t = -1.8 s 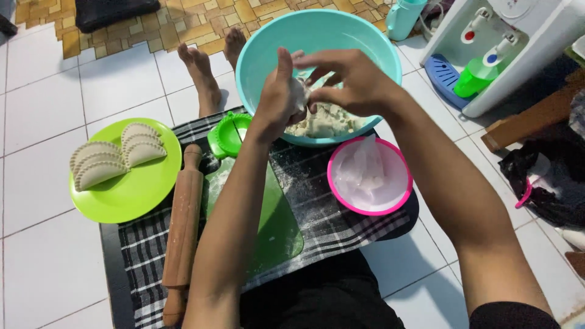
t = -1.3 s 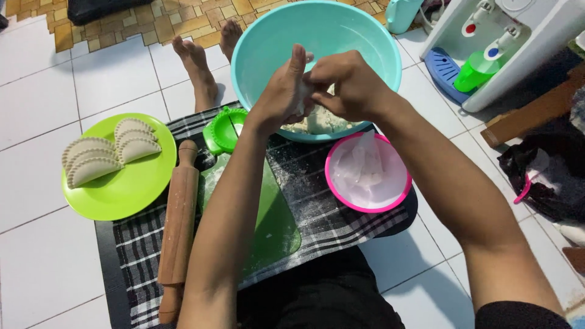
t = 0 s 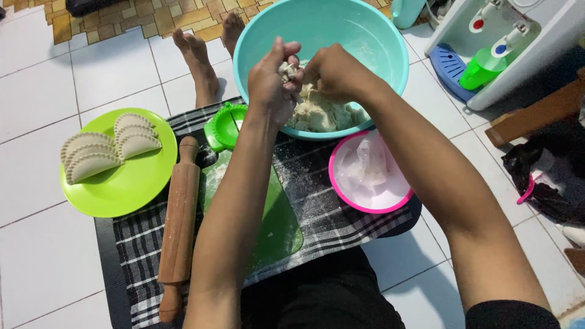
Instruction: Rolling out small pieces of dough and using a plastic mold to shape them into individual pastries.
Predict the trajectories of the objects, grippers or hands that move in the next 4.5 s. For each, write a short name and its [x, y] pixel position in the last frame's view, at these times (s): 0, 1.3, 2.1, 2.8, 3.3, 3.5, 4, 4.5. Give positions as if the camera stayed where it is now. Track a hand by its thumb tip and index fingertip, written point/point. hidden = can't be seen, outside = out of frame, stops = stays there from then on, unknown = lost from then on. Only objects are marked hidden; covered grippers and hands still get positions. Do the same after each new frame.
small piece of white dough: [287, 71] [292, 91] [228, 193] [254, 205] [232, 202] [225, 201] [229, 202] [224, 203]
left hand: [276, 39]/[295, 45] [280, 80]/[288, 65] [210, 173]/[228, 174] [217, 186]/[221, 158] [199, 184]/[227, 161] [204, 177]/[229, 185] [216, 180]/[215, 160] [190, 178]/[222, 153]
right hand: [328, 81]/[301, 80] [291, 93]/[281, 87] [230, 204]/[224, 188] [258, 190]/[257, 212] [211, 223]/[193, 190] [212, 209]/[207, 165] [232, 216]/[217, 194] [227, 216]/[213, 198]

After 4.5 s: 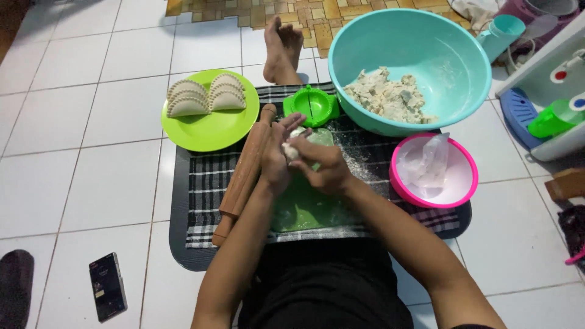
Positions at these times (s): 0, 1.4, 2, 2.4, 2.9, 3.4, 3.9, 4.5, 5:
small piece of white dough: [291, 152] [304, 155] [298, 158] [303, 156] [310, 154] [311, 153] [312, 151] [315, 150] [311, 158]
left hand: [272, 121]/[297, 113] [302, 147]/[304, 151] [311, 160]/[306, 149] [305, 155]/[305, 150] [305, 154]/[304, 142] [299, 148]/[303, 135] [308, 154]/[306, 145] [313, 160]/[306, 142] [316, 170]/[311, 163]
right hand: [290, 163]/[286, 142] [300, 163]/[305, 157] [301, 165]/[297, 153] [306, 168]/[300, 143] [310, 164]/[303, 150] [320, 143]/[312, 148] [315, 152]/[307, 146] [322, 137]/[311, 140] [317, 137]/[320, 160]

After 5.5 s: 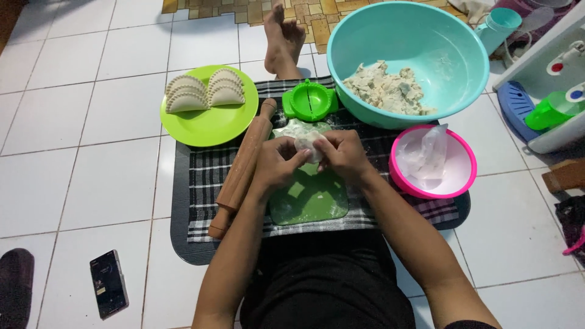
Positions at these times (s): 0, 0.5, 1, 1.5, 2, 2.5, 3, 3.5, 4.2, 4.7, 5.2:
small piece of white dough: [309, 149] [312, 146] [315, 143] [308, 150] [313, 143] [312, 145] [314, 147] [313, 156] [313, 167] [316, 158] [317, 166]
left hand: [309, 153]/[302, 152] [311, 159]/[306, 160] [307, 149]/[304, 152] [307, 150]/[301, 154] [311, 146]/[304, 160] [306, 146]/[306, 143] [302, 142]/[303, 151] [302, 145]/[302, 149] [310, 151]/[311, 154] [303, 141]/[305, 141] [307, 147]/[307, 148]
right hand: [316, 140]/[312, 149] [312, 143]/[313, 150] [309, 153]/[312, 151] [313, 146]/[314, 149] [311, 154]/[318, 155] [310, 160]/[315, 154] [318, 143]/[322, 153] [316, 150]/[322, 161] [316, 150]/[318, 167] [319, 145]/[320, 150] [316, 152]/[316, 158]

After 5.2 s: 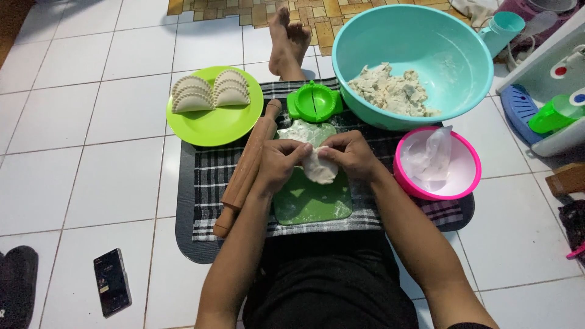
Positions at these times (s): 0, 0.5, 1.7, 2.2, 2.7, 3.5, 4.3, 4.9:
small piece of white dough: [320, 165] [323, 167] [319, 151] [316, 146] [317, 144] [308, 150] [310, 142] [316, 149]
left hand: [310, 146]/[310, 148] [314, 155]/[310, 149] [309, 150]/[306, 136] [316, 156]/[306, 142] [314, 153]/[306, 148] [305, 138]/[308, 135] [311, 142]/[308, 134] [315, 152]/[313, 145]
right hand: [319, 151]/[319, 157] [317, 151]/[321, 150] [321, 149]/[320, 140] [322, 147]/[317, 141] [318, 150]/[318, 138] [315, 152]/[307, 126] [314, 156]/[312, 136] [317, 155]/[318, 139]

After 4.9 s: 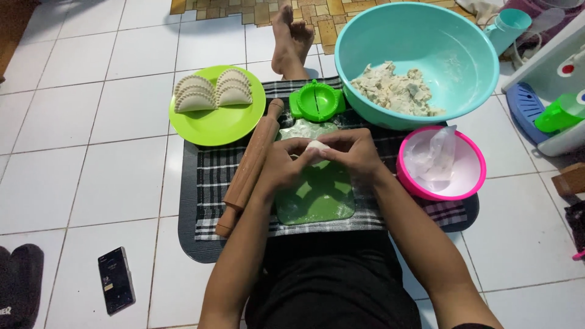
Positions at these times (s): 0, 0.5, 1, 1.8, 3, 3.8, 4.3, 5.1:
small piece of white dough: [317, 148] [317, 148] [315, 147] [316, 152] [310, 147] [313, 157] [325, 132] [339, 122]
left hand: [316, 151]/[314, 144] [314, 144]/[310, 139] [318, 149]/[311, 131] [312, 146]/[312, 149] [309, 139]/[309, 138] [309, 139]/[297, 160] [290, 131]/[292, 123] [316, 146]/[303, 132]
right hand: [319, 154]/[320, 139] [321, 145]/[320, 149] [317, 159]/[317, 152] [318, 152]/[317, 157] [313, 149]/[308, 142] [316, 169]/[308, 145] [332, 138]/[331, 136] [337, 126]/[344, 133]

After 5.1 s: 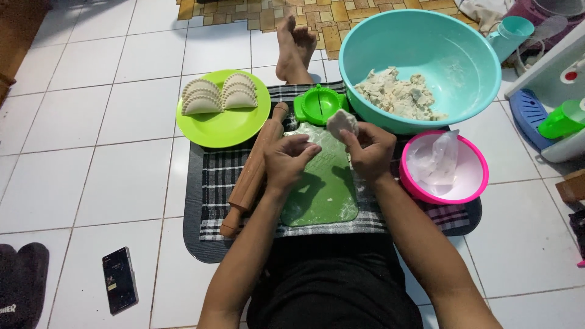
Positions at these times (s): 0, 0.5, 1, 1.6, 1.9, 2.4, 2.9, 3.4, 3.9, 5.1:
small piece of white dough: [342, 125] [359, 116] [325, 137] [318, 156] [320, 163] [317, 156] [312, 155] [313, 150] [313, 159] [326, 171]
left hand: [320, 149]/[307, 135] [348, 149]/[351, 146] [324, 137]/[323, 145] [310, 146]/[313, 166] [314, 147]/[310, 167] [324, 158]/[307, 165] [316, 149]/[303, 157] [308, 154]/[298, 151] [319, 168]/[308, 171] [314, 161]/[306, 179]
right hand: [341, 129]/[348, 135] [363, 120]/[365, 127] [331, 139]/[332, 118] [325, 152]/[326, 158] [325, 150]/[322, 158] [327, 153]/[316, 151] [320, 148]/[309, 150] [316, 146]/[315, 157] [321, 138]/[323, 161] [331, 150]/[334, 172]

